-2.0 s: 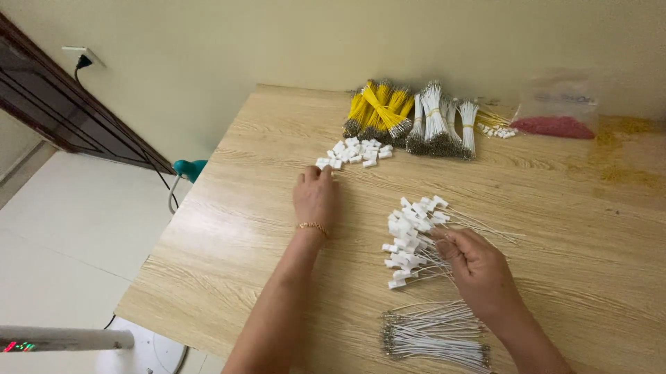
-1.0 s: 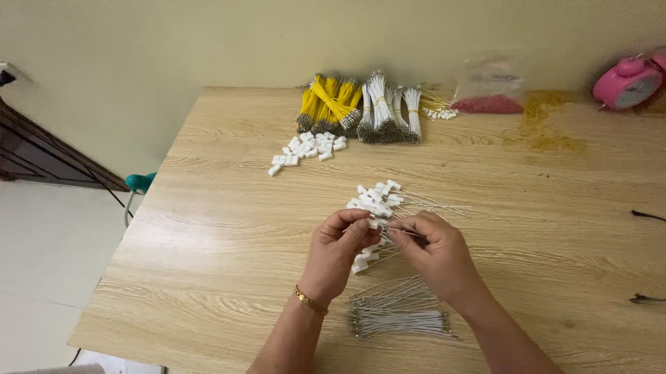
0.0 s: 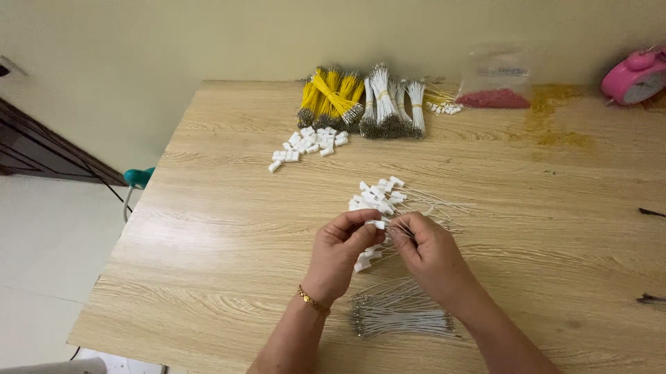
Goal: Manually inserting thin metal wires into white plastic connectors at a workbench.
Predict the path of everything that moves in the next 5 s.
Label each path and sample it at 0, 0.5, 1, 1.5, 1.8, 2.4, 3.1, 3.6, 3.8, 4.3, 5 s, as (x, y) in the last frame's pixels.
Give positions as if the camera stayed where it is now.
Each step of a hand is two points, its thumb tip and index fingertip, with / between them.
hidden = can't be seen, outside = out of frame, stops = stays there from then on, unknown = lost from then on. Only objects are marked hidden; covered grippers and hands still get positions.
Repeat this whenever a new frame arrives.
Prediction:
small bunch of thin white wires: (404, 230) (403, 220) (406, 212) (407, 228) (410, 228) (410, 227) (407, 232) (399, 221) (402, 217) (416, 210) (417, 229)
white plastic connector: (378, 224) (377, 216) (383, 207) hidden hidden hidden hidden hidden hidden hidden hidden
white plastic connector: (275, 166) (275, 166) (283, 165) (373, 223) (374, 221) (375, 224) (382, 227) (372, 222) (380, 212) hidden hidden
left hand: (370, 226)/(377, 216) (362, 209)/(360, 189) (283, 170)/(278, 170) (363, 225)/(367, 220) (364, 226)/(372, 217) (364, 228)/(374, 220) (372, 225)/(380, 220) (358, 205)/(363, 196) (307, 167)/(304, 152) (312, 198)/(315, 187) (335, 216)/(331, 207)
right hand: (392, 231)/(393, 228) (401, 225)/(397, 222) (400, 218)/(399, 220) (394, 232)/(390, 226) (396, 234)/(394, 228) (399, 229)/(400, 224) (397, 233)/(401, 229) (393, 224)/(392, 223) (401, 221)/(394, 216) (410, 218)/(416, 208) (402, 237)/(398, 232)

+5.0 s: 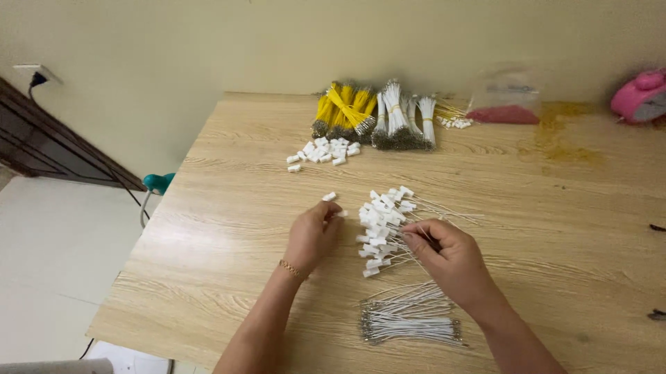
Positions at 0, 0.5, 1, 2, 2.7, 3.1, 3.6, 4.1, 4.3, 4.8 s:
small bunch of thin white wires: (421, 234) (410, 235) (408, 237) (407, 234) (404, 229) (405, 234) (409, 239) (407, 242) (406, 237) (401, 240)
white plastic connector: (341, 213) (377, 232) (379, 235) (384, 235) (390, 220) hidden hidden hidden hidden hidden
white plastic connector: (329, 196) (329, 196) (329, 196) (329, 196) (329, 199) (369, 226) (375, 232) (376, 234) (374, 231) (379, 235)
left hand: (342, 220)/(338, 212) (373, 240)/(376, 230) (373, 240)/(378, 231) (380, 239)/(385, 231) (328, 202)/(324, 197) (367, 232)/(372, 222) (372, 238)/(376, 228) (372, 239)/(378, 230) (370, 235)/(377, 228) (376, 238)/(383, 231)
right hand: (407, 241)/(403, 236) (401, 239)/(408, 243) (400, 241)/(405, 245) (398, 237)/(402, 238) (401, 233)/(403, 230) (395, 242)/(391, 231) stops

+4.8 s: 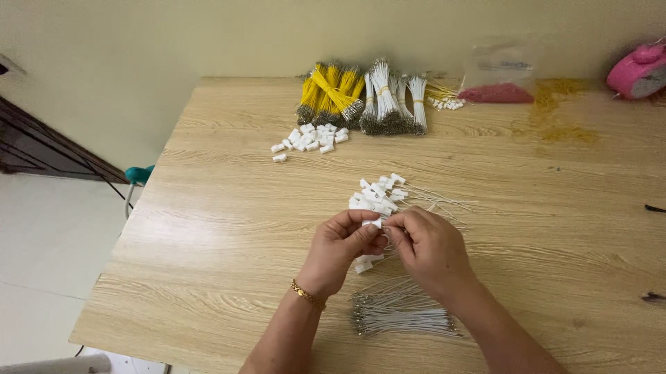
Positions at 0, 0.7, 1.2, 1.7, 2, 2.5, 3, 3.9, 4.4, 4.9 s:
small bunch of thin white wires: (393, 288) (393, 288) (381, 274) (391, 272) (411, 251) (378, 269) (399, 243) (400, 244) (405, 248) (407, 245)
white plastic connector: (373, 223) (376, 204) hidden hidden hidden hidden hidden hidden hidden hidden
white plastic connector: (277, 148) hidden hidden hidden hidden hidden (347, 240) (372, 230) stops
left hand: (370, 226)/(377, 218) (289, 157)/(283, 141) (290, 174)/(299, 166) (307, 202)/(312, 194) (339, 223)/(336, 203) (362, 233)/(364, 219) (359, 246)/(361, 236) (373, 245)/(378, 246) (370, 247)/(376, 237) (371, 248)/(373, 240)
right hand: (389, 229)/(394, 226) (390, 224)/(389, 211) (376, 292)/(377, 266) (384, 272)/(396, 280) (403, 258)/(404, 254) (376, 280)/(382, 270) (389, 249)/(387, 245) (388, 251)/(386, 250) (393, 250)/(393, 247) (397, 248)/(398, 243)

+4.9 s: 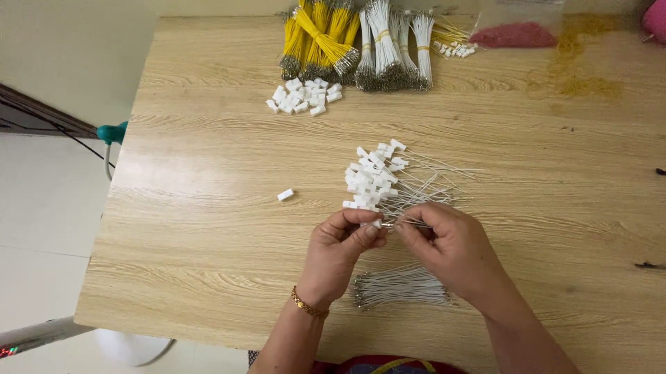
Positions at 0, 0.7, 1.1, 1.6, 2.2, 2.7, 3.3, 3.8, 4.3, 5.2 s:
small bunch of thin white wires: (412, 224) (403, 222) (401, 222) (404, 218) (409, 216) (415, 191) (412, 210) (411, 212) (407, 217) (407, 208)
white plastic connector: (285, 194) (285, 194) (285, 194) (285, 194) (285, 194) (316, 197) (361, 200) (370, 208) (376, 214) (378, 204)
white plastic connector: (376, 223) (361, 223) (361, 223) (371, 214) (383, 214) (389, 183) hidden hidden hidden hidden
left hand: (371, 228)/(374, 218) (374, 223)/(379, 219) (374, 220)/(379, 219) (372, 212)/(381, 207) (373, 216)/(379, 210) (288, 194)/(279, 184) (354, 205)/(360, 189) (362, 213)/(370, 197) (369, 218)/(377, 204) (372, 205)/(376, 183)
right hand: (401, 230)/(402, 223) (390, 227)/(395, 226) (389, 226)/(396, 228) (390, 220)/(390, 221) (394, 215)/(401, 218) (413, 197)/(406, 187) (398, 217)/(395, 211) (401, 219)/(402, 210) (397, 226)/(398, 216) (398, 212)/(396, 208)

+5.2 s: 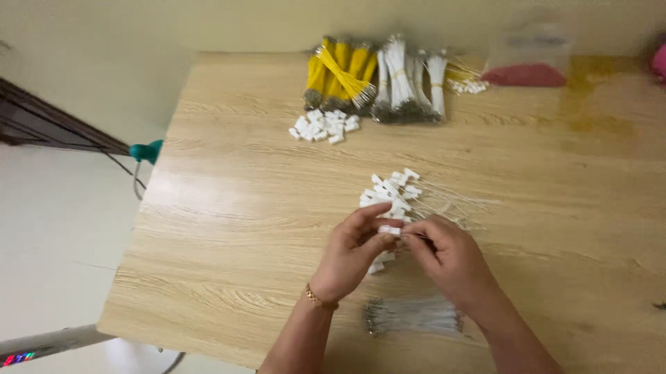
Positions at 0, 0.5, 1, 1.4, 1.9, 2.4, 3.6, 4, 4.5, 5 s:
small bunch of thin white wires: (418, 235) (431, 210) (436, 216) (423, 238) (436, 237) (413, 243) (415, 246) (409, 243) (408, 207) (419, 213)
handful of white plastic connectors: (333, 127) (337, 114) (332, 149) (329, 169) (325, 179) stops
left hand: (384, 230)/(389, 209) (364, 136)/(356, 109) (354, 166)/(347, 142) (354, 179)/(346, 158) (360, 177)/(354, 169) (368, 220)/(372, 211) (382, 230)/(384, 228) (386, 233)/(385, 230) (362, 149)/(350, 129) (367, 138)/(347, 105)
right hand: (409, 238)/(408, 234) (433, 217)/(428, 209) (432, 222)/(442, 213) (414, 244)/(413, 240) (427, 245)/(424, 235) (403, 248)/(404, 241) (405, 249)/(412, 242) (402, 248)/(411, 243) (401, 214)/(403, 205) (408, 232)/(408, 216)

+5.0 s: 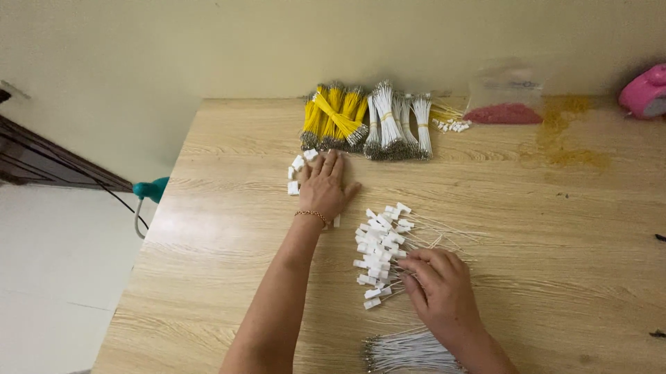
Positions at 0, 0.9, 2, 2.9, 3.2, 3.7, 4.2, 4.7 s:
small bunch of thin white wires: (401, 336) hidden (402, 340) (405, 313) (406, 316) (410, 308) (433, 291) (425, 289)
handful of white plastic connectors: (306, 166) (314, 177) (291, 237) stops
white plastic connector: hidden hidden (330, 238) (330, 238) (330, 238) (330, 238) (334, 234) (378, 279)
left hand: (361, 182)/(340, 151) (331, 170)/(323, 157) (336, 267)/(327, 239) (345, 297)/(351, 274) (358, 294)/(377, 269) (377, 277)/(378, 250) (330, 239)/(324, 237) (375, 289)/(378, 276)
right hand: (404, 280)/(403, 263) (408, 286)/(407, 275) (403, 347)/(413, 340) (412, 324)/(409, 312) (401, 330)/(397, 309) (410, 315)/(408, 299) (420, 298)/(418, 295) (411, 295)/(407, 289)

